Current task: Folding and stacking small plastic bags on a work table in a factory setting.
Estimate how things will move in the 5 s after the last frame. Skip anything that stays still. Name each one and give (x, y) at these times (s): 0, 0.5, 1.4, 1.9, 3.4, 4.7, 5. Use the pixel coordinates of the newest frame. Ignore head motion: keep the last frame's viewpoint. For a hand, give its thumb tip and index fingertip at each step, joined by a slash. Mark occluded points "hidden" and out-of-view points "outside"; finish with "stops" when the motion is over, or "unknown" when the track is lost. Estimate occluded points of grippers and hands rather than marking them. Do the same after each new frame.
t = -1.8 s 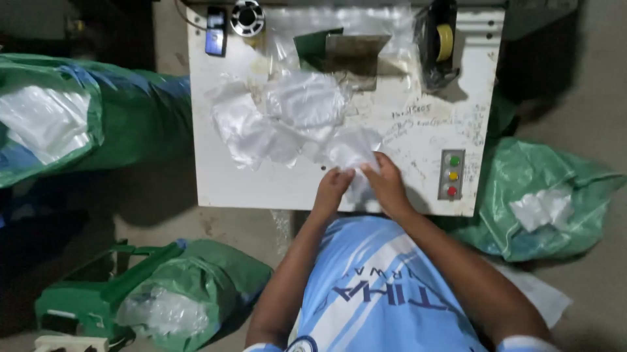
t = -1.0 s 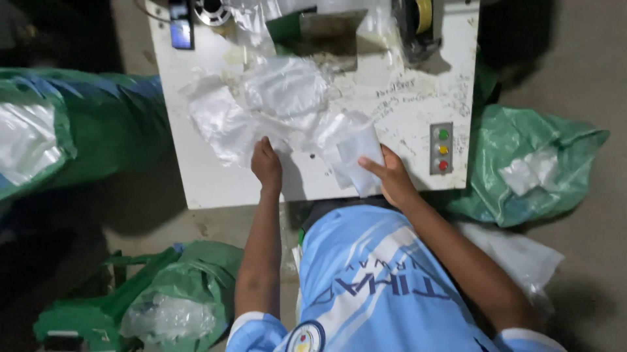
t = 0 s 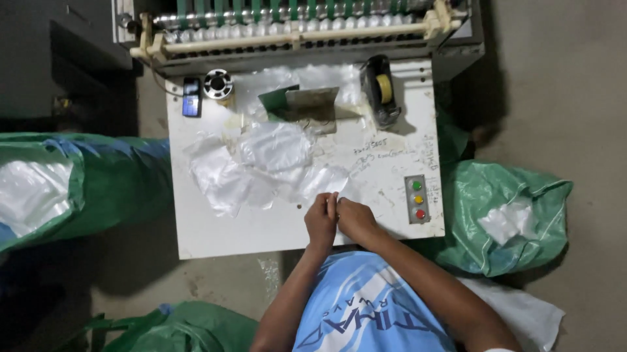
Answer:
stack of small clear plastic bags: (335, 203) (377, 211) (372, 209) (374, 222) (365, 182) (361, 175) (362, 168)
left hand: (335, 194)/(336, 199) (384, 196)/(382, 196) (366, 204)/(366, 200) (369, 217)/(365, 210) (371, 187)/(369, 184) (367, 180)/(367, 179) (367, 176)/(366, 174)
right hand: (338, 217)/(339, 211) (369, 213)/(367, 215) (381, 220)/(378, 205) (378, 218)/(374, 209) (388, 107)/(395, 110) (396, 113)/(401, 113) (399, 132)/(398, 133)

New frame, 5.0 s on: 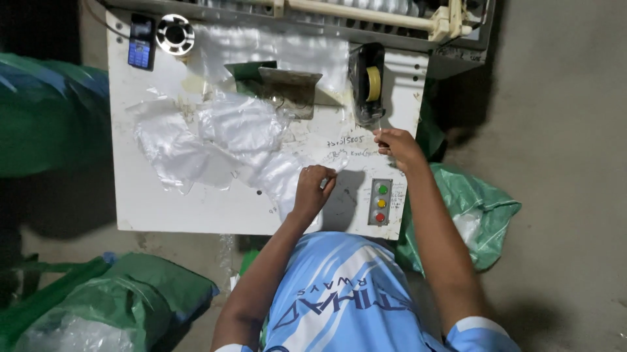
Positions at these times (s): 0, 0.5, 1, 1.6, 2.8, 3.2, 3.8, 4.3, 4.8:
stack of small clear plastic bags: (331, 170) (332, 171) (337, 181) (375, 165) (360, 169) stops
stack of small clear plastic bags: (282, 179) (282, 179) (282, 179) (282, 179) (307, 242) (299, 213) (308, 205) (305, 202) (287, 188)
left hand: (334, 178)/(334, 177) (334, 181)/(334, 183) (338, 189)/(336, 188) (279, 187)/(276, 188) (308, 219)/(303, 239) (290, 201)/(296, 199) (230, 173)/(217, 176) (225, 176)/(221, 180) (266, 179)/(270, 190)
right hand: (377, 134)/(376, 134) (393, 125)/(394, 133) (345, 183)/(346, 193) (372, 180)/(373, 168) (307, 262)/(305, 250) (290, 211)/(295, 205) (302, 207)/(311, 196) (300, 205)/(307, 197) (283, 191)/(289, 186)

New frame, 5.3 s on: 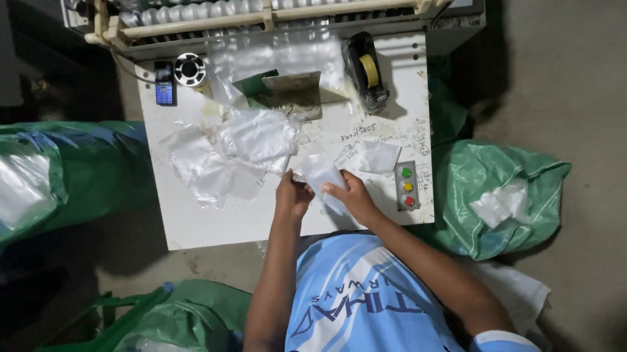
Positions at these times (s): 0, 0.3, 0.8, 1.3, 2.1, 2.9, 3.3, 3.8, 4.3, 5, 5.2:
stack of small clear plastic bags: (323, 178) (345, 168) (324, 175) (330, 185) (323, 199) (324, 216) (327, 216) (303, 180) (320, 184) (379, 155) (386, 148)
left hand: (292, 169)/(298, 177) (301, 160)/(304, 170) (327, 185)/(324, 185) (329, 185)/(324, 181) (319, 185)/(320, 172) (316, 207)/(314, 201) (323, 204)/(318, 204) (307, 187)/(311, 188) (326, 192)/(327, 192) (284, 155)/(277, 145) (278, 148)/(279, 151)
right hand: (320, 185)/(326, 181) (342, 170)/(348, 167) (331, 182)/(332, 170) (341, 175)/(340, 181) (324, 196)/(325, 175) (325, 206)/(327, 201) (328, 199)/(328, 187) (372, 80)/(384, 94) (369, 135)/(365, 139) (386, 160)/(385, 159) (372, 169)/(372, 162)

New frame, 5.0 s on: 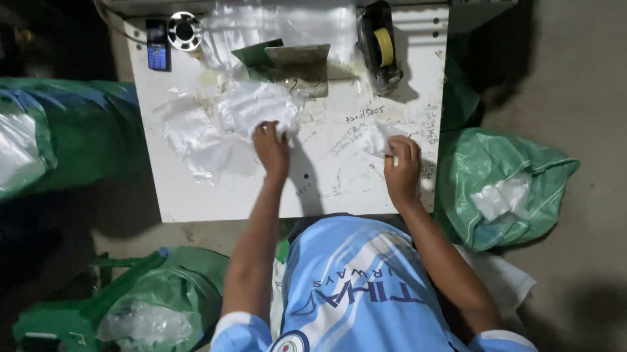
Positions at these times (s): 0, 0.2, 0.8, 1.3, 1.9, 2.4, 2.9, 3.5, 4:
stack of small clear plastic bags: hidden hidden (320, 26) (318, 40) (373, 85) (351, 161) (329, 210) (302, 175) (306, 172)
stack of small clear plastic bags: hidden hidden (245, 29) (242, 40) (308, 137) (319, 144) stops
left hand: (283, 133)/(276, 122) (277, 126)/(278, 128) (229, 105)/(224, 104) (235, 42)/(219, 59) (298, 137)/(276, 125) (323, 167)/(295, 123) (331, 222)/(321, 210) (305, 168)/(307, 171) (245, 152)/(241, 157)
right hand: (391, 148)/(390, 147) (375, 156)/(376, 149) (344, 117)/(353, 108) (319, 33)/(352, 43) (381, 99)/(407, 100) (357, 169)/(358, 163) (341, 205)/(334, 215) (313, 183)/(320, 169) (311, 177)/(319, 169)

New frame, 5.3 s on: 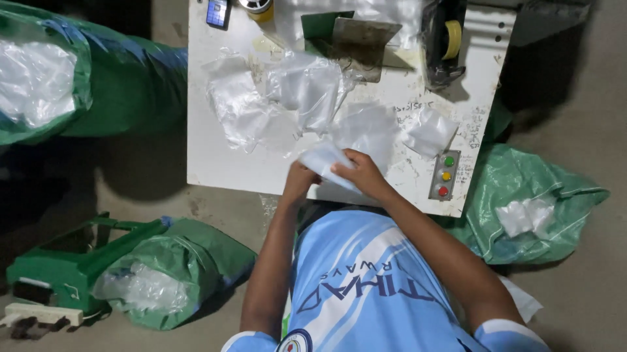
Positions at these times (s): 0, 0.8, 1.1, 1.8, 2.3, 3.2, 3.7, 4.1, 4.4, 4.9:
stack of small clear plastic bags: (328, 164) (332, 171) (313, 167) (324, 174) (325, 191) (332, 164) (325, 157) (343, 169) (365, 184) (434, 126)
left hand: (324, 164)/(320, 163) (315, 158)/(315, 159) (334, 162)/(333, 162) (318, 164)/(323, 147) (321, 181)/(319, 170) (322, 164)/(319, 165) (331, 166)/(330, 166) (345, 177)/(346, 176) (359, 164)/(350, 163) (341, 144)/(326, 136)
right hand: (330, 167)/(332, 158) (328, 157)/(333, 152) (330, 164)/(334, 176) (329, 160)/(330, 153) (328, 182)/(324, 159) (474, 60)/(475, 65) (460, 89)/(459, 97) (377, 146)/(372, 150) (361, 159)/(374, 164) (408, 148)/(408, 141)

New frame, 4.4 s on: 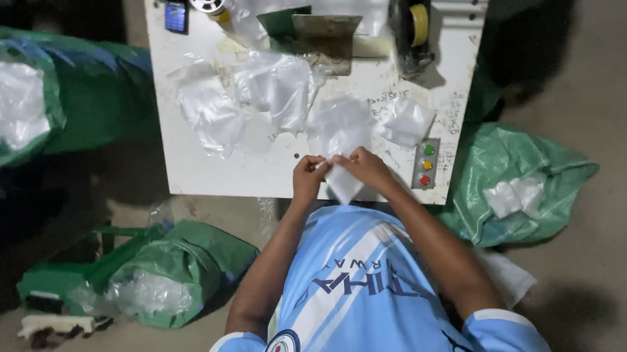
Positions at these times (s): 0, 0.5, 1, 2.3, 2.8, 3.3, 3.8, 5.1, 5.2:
stack of small clear plastic bags: (342, 181) (407, 117) stops
stack of small clear plastic bags: (343, 125) (343, 125) (347, 142) (355, 153) (352, 162) (342, 155) (344, 152) (335, 159) (337, 162)
single clear plastic bag: hidden hidden (255, 133) (251, 126) (257, 128) (315, 159) (333, 149) (335, 159) (337, 162)
left hand: (333, 162)/(324, 161) (315, 142)/(301, 135) (351, 137)/(338, 140) (271, 134)/(257, 134) (268, 145)/(266, 145) (308, 138)/(316, 151) (341, 148)/(336, 149) (333, 154)/(329, 144) (335, 157)/(334, 151)
right hand: (332, 158)/(350, 160) (383, 141)/(382, 134) (351, 167)/(366, 145) (344, 160)/(354, 148) (346, 158)/(353, 154) (335, 154)/(342, 147) (345, 157)/(345, 142) (340, 194)/(336, 178) (339, 180)/(344, 163)

